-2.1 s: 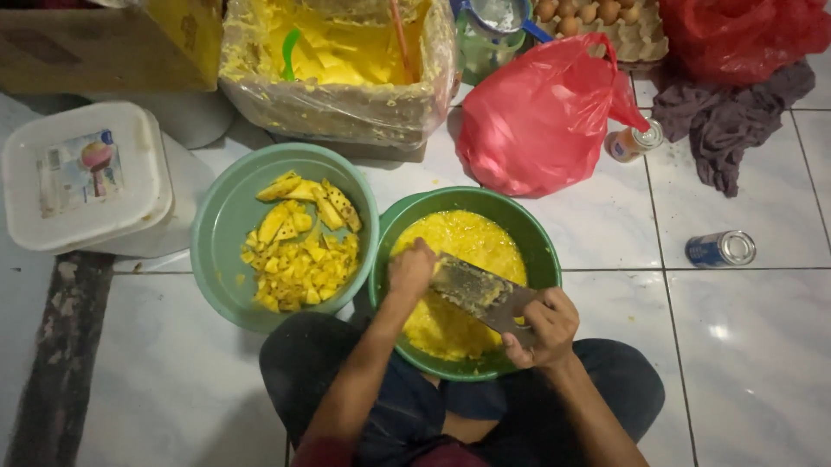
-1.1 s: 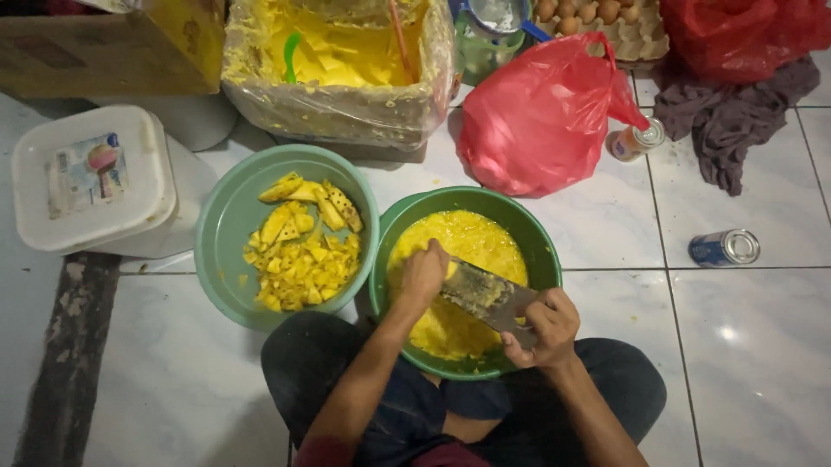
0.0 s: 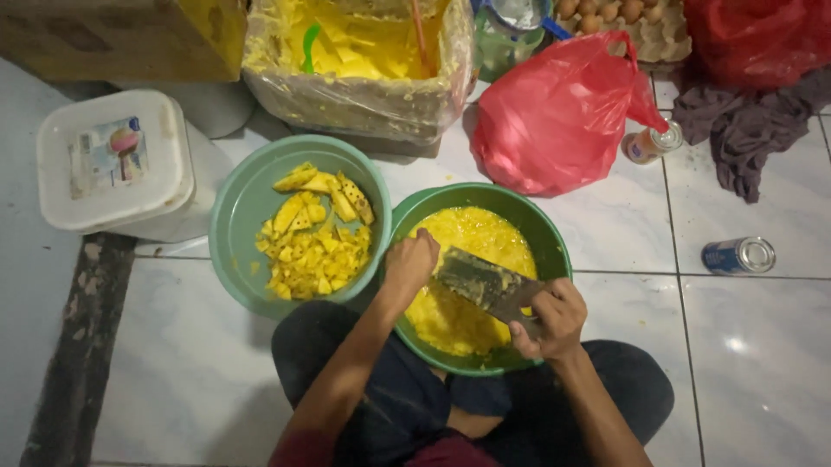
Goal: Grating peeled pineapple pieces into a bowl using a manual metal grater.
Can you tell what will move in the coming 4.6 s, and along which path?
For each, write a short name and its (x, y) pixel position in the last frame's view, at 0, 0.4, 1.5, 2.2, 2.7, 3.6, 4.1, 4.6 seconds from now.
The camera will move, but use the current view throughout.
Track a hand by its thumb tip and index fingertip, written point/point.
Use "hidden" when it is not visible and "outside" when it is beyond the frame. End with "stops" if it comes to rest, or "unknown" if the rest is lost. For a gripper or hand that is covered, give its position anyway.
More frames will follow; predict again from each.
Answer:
peeled pineapple piece: (445, 261) (441, 260) hidden hidden (493, 285) (491, 286) (438, 265) (501, 280)
left hand: (431, 242)/(422, 241) (437, 245)/(427, 241) (468, 256)/(462, 245) (439, 242)/(430, 236) (484, 263)/(480, 255) (481, 262)/(478, 262) (431, 247)/(420, 241) (493, 260)/(485, 252)

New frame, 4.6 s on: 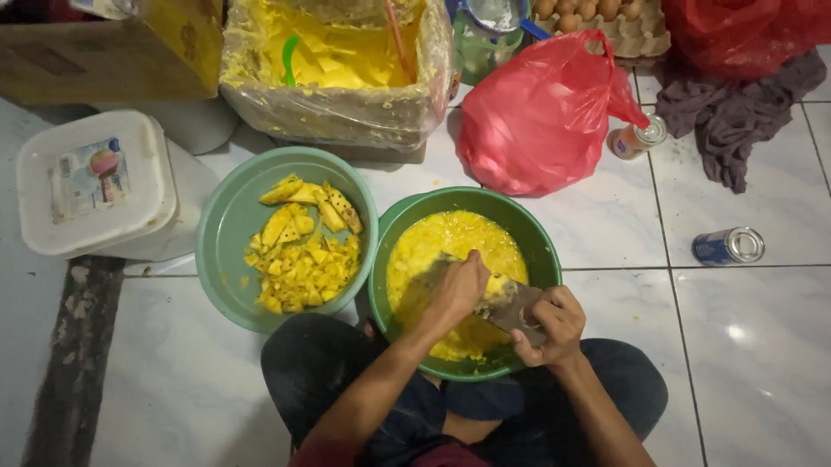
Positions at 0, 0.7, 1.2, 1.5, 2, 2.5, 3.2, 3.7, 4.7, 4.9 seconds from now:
peeled pineapple piece: (493, 285) (483, 295) (493, 286) (499, 281) (425, 271) (488, 284) (492, 292) (464, 271) hidden hidden
left hand: (483, 266)/(476, 257) (478, 278)/(476, 274) (419, 249)/(412, 250) (488, 262)/(481, 259) (413, 259)/(405, 259) (480, 271)/(477, 265) (484, 286)/(487, 276) (453, 254)/(448, 252) (491, 274)/(485, 271) (439, 258)/(431, 260)

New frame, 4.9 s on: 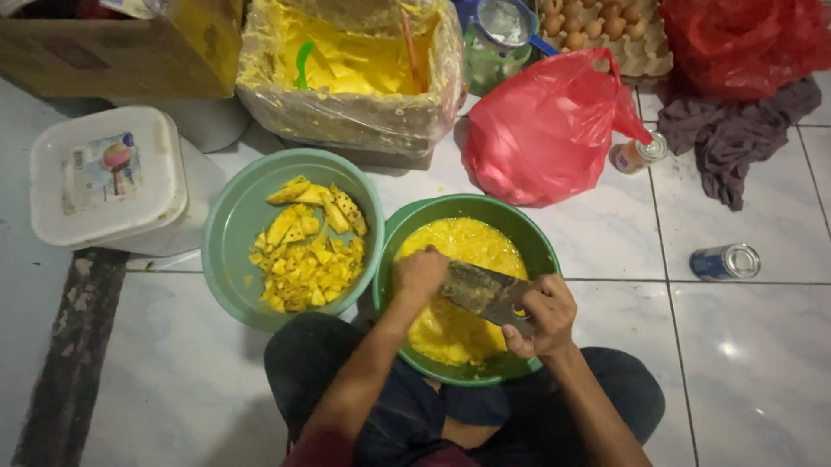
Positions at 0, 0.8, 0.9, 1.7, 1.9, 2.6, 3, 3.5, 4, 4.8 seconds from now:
left hand: (437, 259)/(429, 260) (435, 261)/(431, 254) (464, 269)/(459, 264) (488, 270)/(482, 263) (421, 254)/(412, 255) (437, 268)/(434, 260) (463, 267)/(457, 261) (475, 275)/(469, 266) (494, 281)/(486, 268) (487, 272)/(480, 270)
right hand: (498, 328)/(520, 315) (502, 324)/(520, 314) (504, 326)/(519, 312) (507, 326)/(524, 315) (511, 324)/(525, 314) (516, 322)/(528, 319) (513, 325)/(528, 318) (518, 324)/(531, 321) stops

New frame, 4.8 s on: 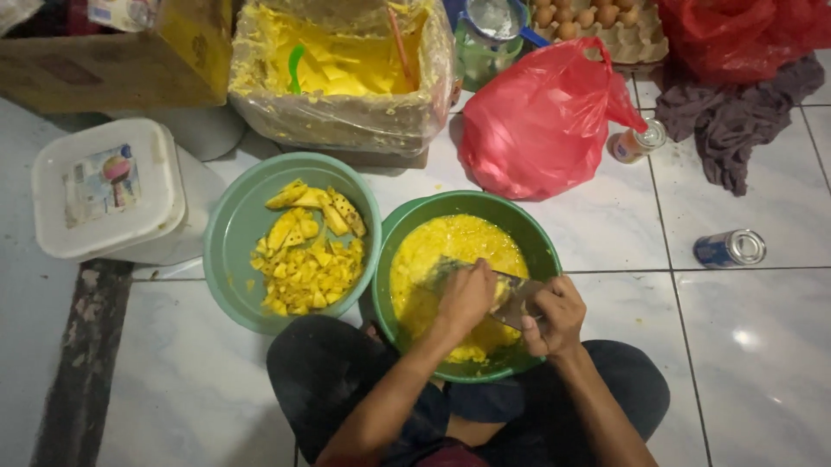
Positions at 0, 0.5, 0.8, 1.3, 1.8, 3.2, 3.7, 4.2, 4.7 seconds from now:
peeled pineapple piece: (499, 289) (481, 288) (456, 281) (498, 283) hidden (492, 287) (475, 283) (457, 279) (446, 277)
left hand: (487, 270)/(481, 269) (476, 283)/(471, 286) (443, 271)/(440, 271) (488, 270)/(476, 260) (467, 271)/(461, 266) (485, 272)/(477, 268) (431, 265)/(421, 267) (451, 260)/(444, 264) (439, 267)/(434, 264)
right hand: (523, 319)/(531, 315) (520, 315)/(529, 312) (521, 315)/(531, 314) (520, 315)/(526, 312) (522, 313)/(525, 312) (521, 306)/(521, 309) stops

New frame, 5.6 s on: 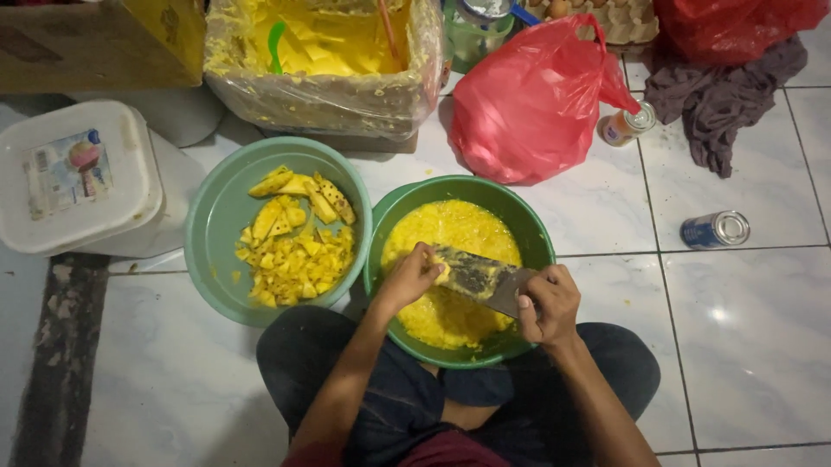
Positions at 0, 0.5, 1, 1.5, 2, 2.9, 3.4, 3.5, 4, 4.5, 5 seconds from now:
peeled pineapple piece: (440, 271) (437, 262) (438, 257) (431, 254) (437, 259) (430, 257) (420, 252) (422, 251) (428, 254) (441, 253) (465, 265)
left hand: (438, 266)/(430, 257) (437, 272)/(428, 255) (442, 257)/(427, 255) (434, 252)/(421, 251) (444, 261)/(428, 257) (440, 259)/(421, 257) (430, 254)/(410, 252) (431, 253)/(410, 250) (435, 251)/(417, 259) (449, 256)/(430, 256) (468, 262)/(453, 262)
right hand: (521, 295)/(523, 302) (523, 293)/(521, 299) (524, 291)/(523, 301) (524, 292)/(523, 300) (523, 292)/(523, 298) (521, 291)/(523, 299) (516, 291)/(520, 297) (516, 291)/(518, 296) (516, 293)/(518, 299) (507, 302)/(520, 312) (502, 303)/(512, 313)

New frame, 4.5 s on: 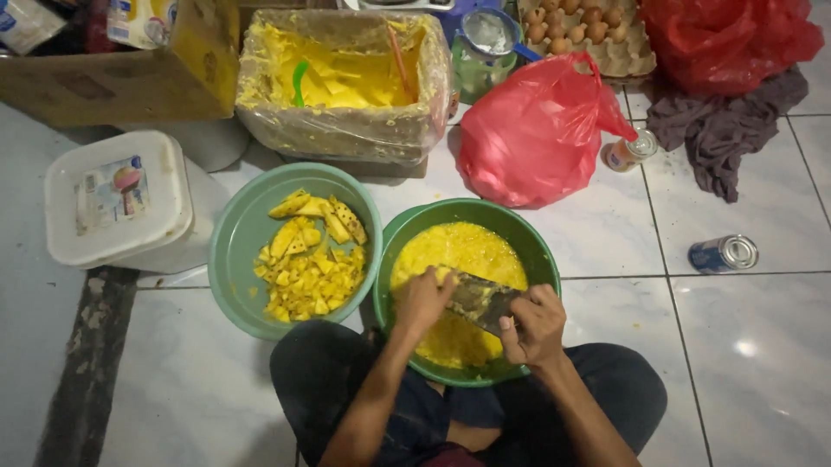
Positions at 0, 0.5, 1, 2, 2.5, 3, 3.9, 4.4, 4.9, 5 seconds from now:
peeled pineapple piece: (444, 275) (466, 286) (472, 291) (434, 274) (458, 281) (470, 294) (443, 282) (419, 278) (429, 270) (439, 272)
left hand: (451, 277)/(434, 278) (469, 283)/(455, 283) (478, 288)/(465, 289) (444, 276)/(423, 274) (470, 284)/(451, 280) (477, 297)/(460, 283) (453, 285)/(432, 283) (429, 278)/(407, 275) (438, 268)/(416, 274) (447, 273)/(427, 279)
right hand: (501, 316)/(515, 328) (496, 317)/(508, 329) (499, 316)/(511, 329) (497, 314)/(512, 331) (494, 316)/(506, 328) (497, 315)/(507, 327) (494, 321)/(508, 334) (489, 321)/(506, 337) (486, 322)/(495, 325) (488, 320)/(496, 323)

